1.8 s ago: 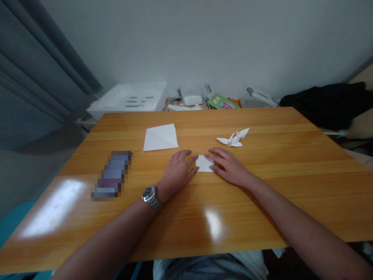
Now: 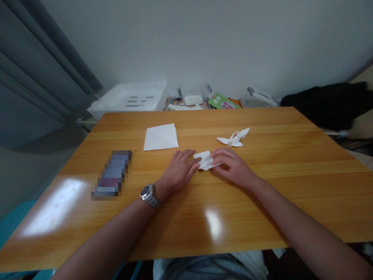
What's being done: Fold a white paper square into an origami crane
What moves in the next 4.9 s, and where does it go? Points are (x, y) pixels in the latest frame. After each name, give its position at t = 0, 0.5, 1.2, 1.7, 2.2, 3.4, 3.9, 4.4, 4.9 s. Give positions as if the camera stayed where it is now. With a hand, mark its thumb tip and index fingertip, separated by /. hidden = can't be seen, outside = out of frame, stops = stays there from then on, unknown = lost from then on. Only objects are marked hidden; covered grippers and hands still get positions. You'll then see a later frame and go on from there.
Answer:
left hand: (198, 166)/(201, 159) (196, 166)/(196, 159) (200, 175)/(206, 165) (202, 178)/(207, 166) (206, 183)/(210, 171) (206, 183)/(211, 172) (206, 182)/(210, 172) (206, 181)/(210, 171) (205, 175)/(210, 170)
right hand: (214, 166)/(214, 167) (214, 171)/(207, 169) (219, 169)/(208, 167) (220, 168)/(212, 163) (220, 161)/(216, 162) (211, 158)/(212, 157) stops

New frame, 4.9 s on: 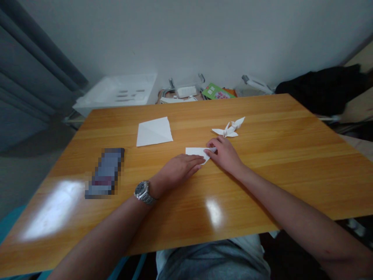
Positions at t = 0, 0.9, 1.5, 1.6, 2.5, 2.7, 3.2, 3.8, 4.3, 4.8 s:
right hand: (206, 150)/(208, 148) (206, 150)/(208, 148) (207, 148)/(206, 144) (209, 148)/(205, 142) (212, 157)/(204, 150) (216, 151)/(209, 144) (217, 149)/(211, 142) (212, 166)/(201, 155) (217, 149)/(211, 141) (217, 149)/(210, 141)

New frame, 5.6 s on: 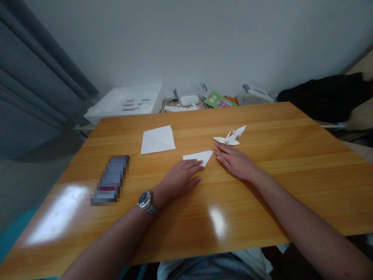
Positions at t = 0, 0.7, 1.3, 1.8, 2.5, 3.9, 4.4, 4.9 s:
small folded white paper: (198, 159) (197, 159) (194, 158) (193, 160) (194, 159) (215, 170) (211, 167) (203, 162)
left hand: (200, 179)/(204, 170) (200, 177)/(203, 167) (199, 174)/(202, 166) (198, 171)/(199, 164) (197, 168)/(197, 166) (203, 177)/(210, 168) (205, 179)/(208, 166) (200, 174)/(201, 163)
right hand: (218, 158)/(212, 150) (218, 160)/(212, 152) (214, 166)/(211, 167) (212, 170)/(208, 170) (212, 168)/(210, 171) (211, 162)/(207, 158) (213, 160)/(207, 157) (214, 172)/(206, 166)

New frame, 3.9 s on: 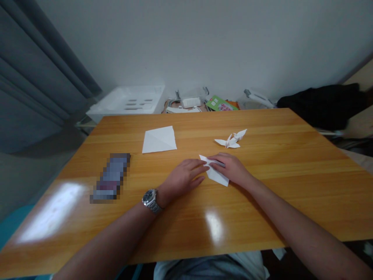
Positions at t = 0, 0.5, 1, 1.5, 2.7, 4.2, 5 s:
small folded white paper: (214, 171) (211, 168) (204, 163) (202, 165) (206, 166) stops
left hand: (203, 178)/(210, 170) (204, 180)/(208, 167) (200, 175)/(201, 164) (201, 175)/(200, 165) (203, 186)/(207, 178) (203, 187)/(209, 179) (203, 189)/(210, 177)
right hand: (211, 163)/(207, 160) (213, 162)/(208, 158) (214, 174)/(205, 167) (212, 175)/(204, 167) (214, 164)/(212, 165) (211, 162)/(214, 163) (211, 162)/(214, 163)

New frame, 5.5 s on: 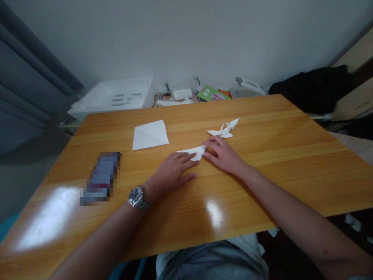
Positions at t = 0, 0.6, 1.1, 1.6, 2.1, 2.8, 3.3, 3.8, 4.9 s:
right hand: (205, 153)/(200, 146) (206, 168)/(197, 159) (209, 162)/(199, 155) (212, 154)/(204, 147) (215, 148)/(208, 141) (211, 156)/(203, 151) (209, 163)/(200, 154) (208, 163)/(198, 155) (213, 150)/(207, 144)

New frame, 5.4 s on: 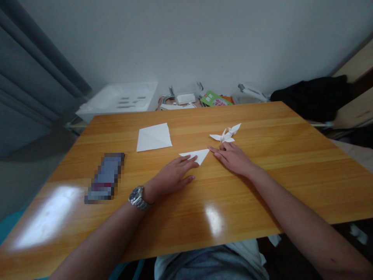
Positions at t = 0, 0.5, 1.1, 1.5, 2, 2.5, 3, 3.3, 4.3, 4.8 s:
left hand: (194, 178)/(198, 168) (195, 181)/(199, 170) (196, 180)/(201, 163) (196, 178)/(200, 165) (198, 179)/(201, 167) (195, 172)/(196, 161) (195, 173)/(196, 162) (195, 172)/(195, 161) (193, 168)/(197, 160) (193, 168)/(197, 161)
right hand: (216, 154)/(209, 148) (216, 154)/(209, 148) (215, 155)/(209, 149) (212, 159)/(204, 152) (209, 165)/(203, 159) (207, 178)/(200, 166) (207, 165)/(199, 157) (207, 165)/(199, 162) (207, 166)/(201, 165) (207, 166)/(202, 166)

